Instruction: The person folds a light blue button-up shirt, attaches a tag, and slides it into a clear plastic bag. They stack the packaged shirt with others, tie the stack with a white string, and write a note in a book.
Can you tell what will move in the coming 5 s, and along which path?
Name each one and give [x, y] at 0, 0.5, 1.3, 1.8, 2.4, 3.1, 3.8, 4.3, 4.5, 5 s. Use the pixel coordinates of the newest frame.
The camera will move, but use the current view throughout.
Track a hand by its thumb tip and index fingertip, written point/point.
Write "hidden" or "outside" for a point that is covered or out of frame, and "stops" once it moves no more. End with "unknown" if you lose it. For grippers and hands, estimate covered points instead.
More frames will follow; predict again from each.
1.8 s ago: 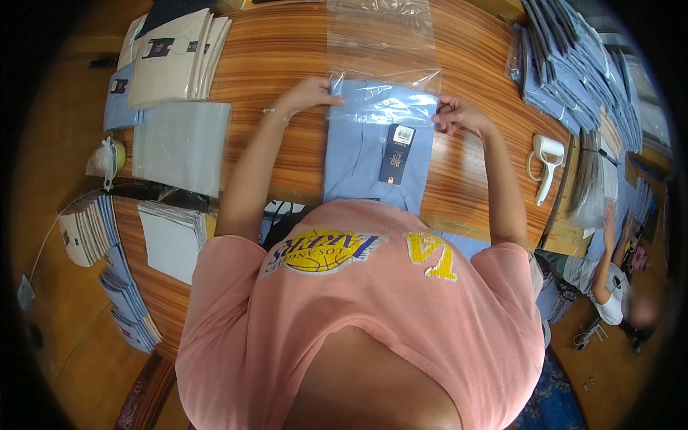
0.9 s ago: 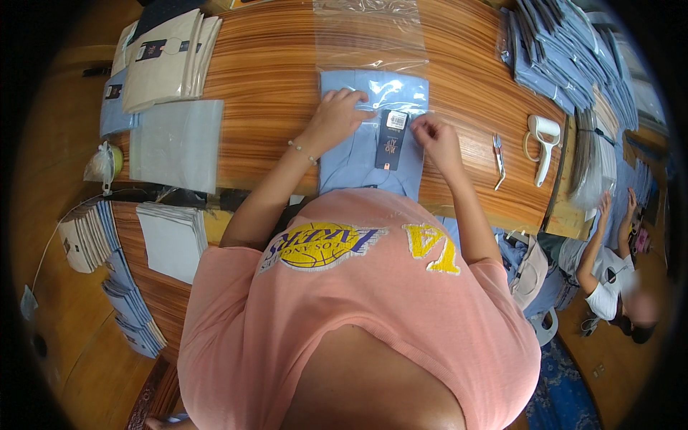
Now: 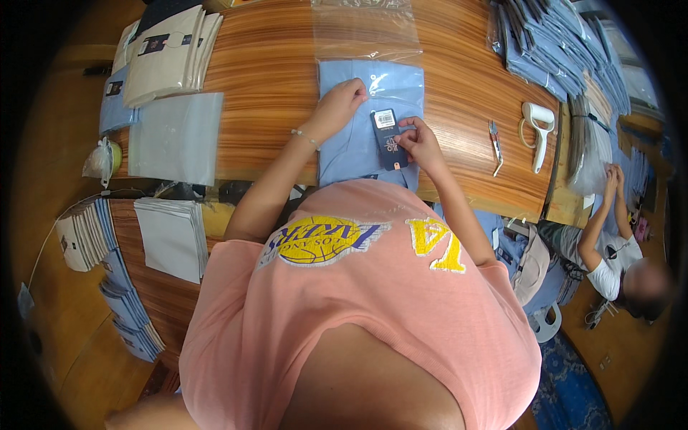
folded light blue button-up shirt: [371, 124] [371, 124] [371, 124] [371, 124] [368, 124] [367, 122] [362, 76] stops
clear plastic bag: [368, 48] [370, 57] [368, 107] [370, 107] [367, 120] [367, 123] [361, 83] stops
navy hang tag with barcode: [389, 140] [392, 132] [392, 132] [392, 132] [390, 139] [391, 129] [379, 87] [373, 100] [378, 98] [386, 89]
left hand: [366, 103]/[363, 98] [322, 120]/[321, 112] [322, 174]/[322, 171] [323, 153]/[319, 151] [320, 175]/[317, 173] [325, 167]/[322, 164] [360, 164]/[364, 122] [361, 172]/[367, 146] [364, 162]/[366, 129] [381, 135]/[382, 101]
right hand: [396, 135]/[400, 126] [425, 112]/[415, 95] [419, 180]/[418, 173] [412, 156]/[417, 143] [412, 173]/[413, 161] [407, 169]/[409, 167] [392, 133]/[398, 120] [373, 130]/[375, 129] [376, 132]/[378, 130] [374, 142]/[374, 138]

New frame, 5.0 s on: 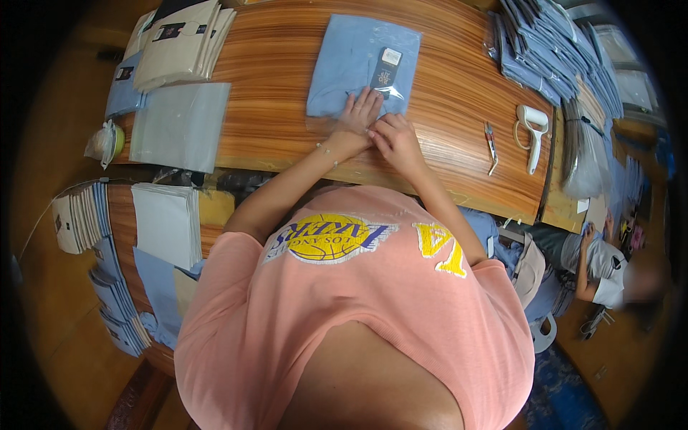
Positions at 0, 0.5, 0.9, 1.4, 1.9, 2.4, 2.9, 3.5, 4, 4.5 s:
folded light blue button-up shirt: [363, 69] [365, 72] [364, 76] [366, 73] [388, 73] [390, 69] [389, 66] stops
clear plastic bag: [362, 75] [364, 79] [362, 85] [366, 75] [387, 76] [385, 86] [384, 84] stops
left hand: [378, 132]/[381, 99] [373, 151]/[369, 112] [352, 162]/[346, 131] [356, 103]/[364, 68] [378, 111]/[389, 116] [358, 142]/[358, 133] [363, 143]/[365, 116] [367, 141]/[362, 111] [382, 150]/[379, 115] [354, 161]/[352, 136]
right hand: [372, 135]/[372, 131] [399, 122]/[404, 114] [391, 121]/[392, 115] [387, 115]/[385, 100] [418, 109]/[426, 100] [386, 129]/[383, 125] [377, 117]/[378, 109] [377, 106]/[372, 88] [376, 105]/[372, 89] [373, 110]/[372, 97]

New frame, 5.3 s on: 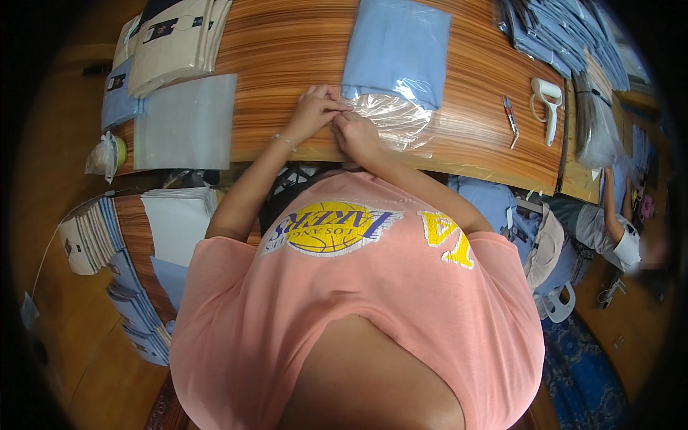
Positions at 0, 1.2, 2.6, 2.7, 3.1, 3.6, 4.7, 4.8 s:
folded light blue button-up shirt: [396, 49] [398, 49] [398, 46] [398, 46] [397, 46] [393, 44] outside outside
clear plastic bag: [394, 69] [394, 67] [398, 47] [397, 47] [396, 47] [393, 44] outside outside
left hand: [339, 115]/[348, 107] [335, 101]/[342, 92] [351, 51]/[345, 58] [351, 51]/[345, 59] [350, 53]/[345, 51] [346, 59]/[344, 44] [356, 38]/[357, 21] [355, 33]/[357, 18]
right hand: [336, 130]/[339, 126] [438, 124]/[435, 117] [445, 70]/[442, 71] [445, 70]/[442, 72] [440, 69]/[443, 72] [435, 69]/[437, 60] [427, 43]/[431, 26] [428, 40]/[431, 25]

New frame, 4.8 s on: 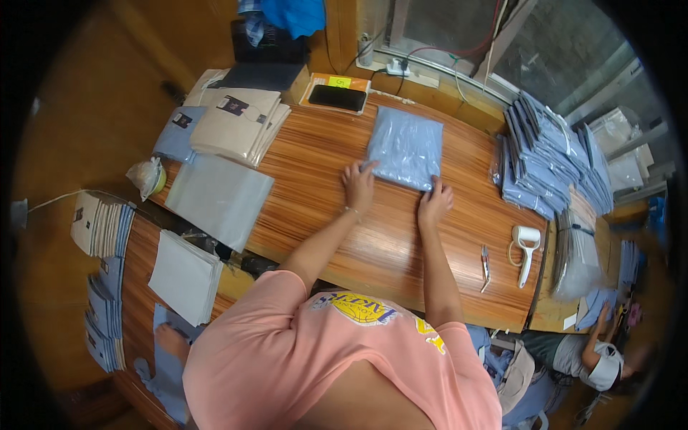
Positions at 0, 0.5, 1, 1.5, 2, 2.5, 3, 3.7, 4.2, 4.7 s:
folded light blue button-up shirt: [405, 148] [398, 202] [395, 203] [392, 204] [394, 201] [396, 211] [375, 221] stops
clear plastic bag: [405, 148] [398, 202] [395, 203] [392, 204] [394, 201] [396, 211] [375, 221] stops
navy hang tag with barcode: hidden [384, 184] [382, 188] [380, 191] [378, 194] [381, 189] [350, 217] [341, 225] stops
left hand: [372, 176]/[377, 163] [375, 142]/[367, 138] [403, 173]/[403, 161] [400, 174]/[402, 162] [398, 165]/[394, 147] [397, 173]/[394, 156] [347, 187]/[361, 181] [171, 145]/[172, 148] [186, 153]/[183, 161] [172, 125]/[171, 128]
right hand: [428, 192]/[434, 178] [442, 166]/[446, 163] [409, 171]/[412, 161] [406, 175]/[407, 164] [409, 167]/[417, 156] [419, 172]/[425, 160] [413, 204]/[411, 196] [403, 200]/[409, 189] [405, 202]/[410, 195] [408, 202]/[413, 200]

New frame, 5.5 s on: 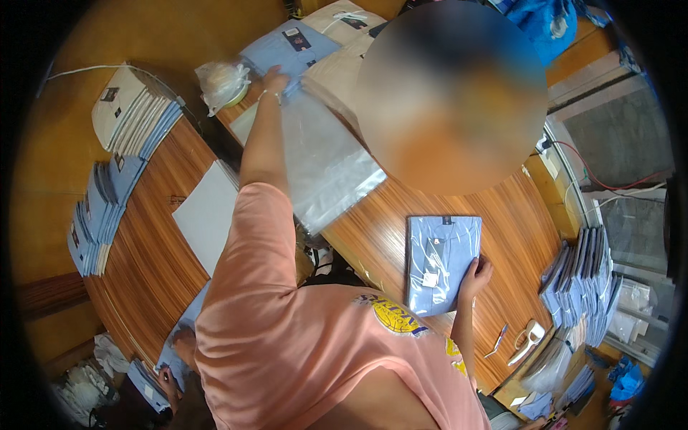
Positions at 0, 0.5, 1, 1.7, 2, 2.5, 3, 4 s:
folded light blue button-up shirt: [443, 264] [440, 256] [442, 260] [451, 265] [456, 267] [462, 269] [469, 273] [546, 314]
clear plastic bag: [443, 264] [440, 256] [442, 260] [451, 265] [456, 267] [462, 269] [469, 273] [546, 314]
small stack of bagged blue shirts: hidden hidden [597, 305] [597, 305] [597, 305] [597, 305] [597, 305] [580, 297]
navy hang tag with barcode: [433, 262] [440, 261] [432, 252] [438, 247] [439, 245] [441, 243] [443, 244] [465, 281]
left hand: [287, 76]/[281, 68] [427, 180]/[424, 149] [431, 269]/[443, 252] [432, 271]/[441, 254] [432, 271]/[442, 254] [432, 270]/[443, 253] [433, 270]/[444, 253] [562, 286]/[575, 270]
right hand: [478, 260]/[481, 258] [501, 257]/[502, 251] [596, 293]/[604, 287] [589, 292]/[603, 293] [591, 281]/[610, 283] [595, 288]/[613, 284] [602, 282]/[621, 280] [589, 290]/[606, 282]

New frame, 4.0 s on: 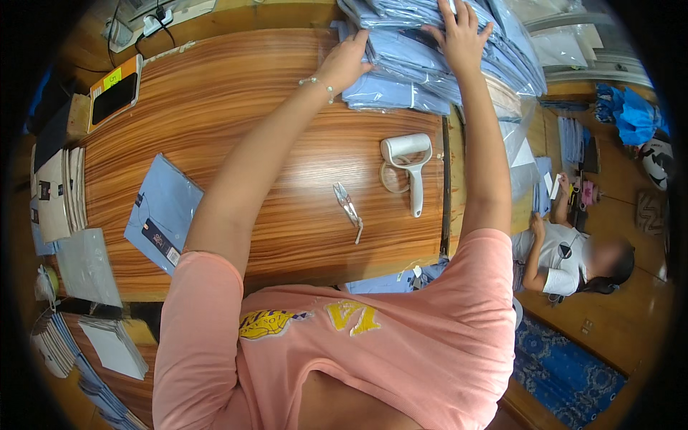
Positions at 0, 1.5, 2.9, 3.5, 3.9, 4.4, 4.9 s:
folded light blue button-up shirt: [170, 213] [170, 213] [170, 213] [170, 213] [170, 213] [170, 213] [153, 268]
clear plastic bag: [170, 213] [170, 213] [170, 213] [170, 213] [170, 213] [170, 213] [153, 268]
tied bundle of bagged blue shirts: [414, 11] outside outside outside [401, 8] stops
tied bundle of bagged blue shirts: [406, 67] [219, 132] [204, 132] stops
small stack of bagged blue shirts: [409, 48] [197, 104] [197, 86] stops
navy hang tag with barcode: [161, 242] [161, 242] [161, 242] [161, 242] [161, 242] [161, 242] [174, 261]
left hand: [374, 65]/[368, 30] [166, 145]/[143, 129] [365, 23]/[369, 34] [368, 28]/[352, 30] [369, 43]/[353, 31] [337, 31]/[336, 35] [173, 227]/[162, 206]
right hand: [431, 29]/outside [426, 18]/outside [423, 31]/[429, 3] [435, 26]/outside [424, 48]/[414, 26] [392, 79]/[392, 57] [322, 195]/[329, 165]

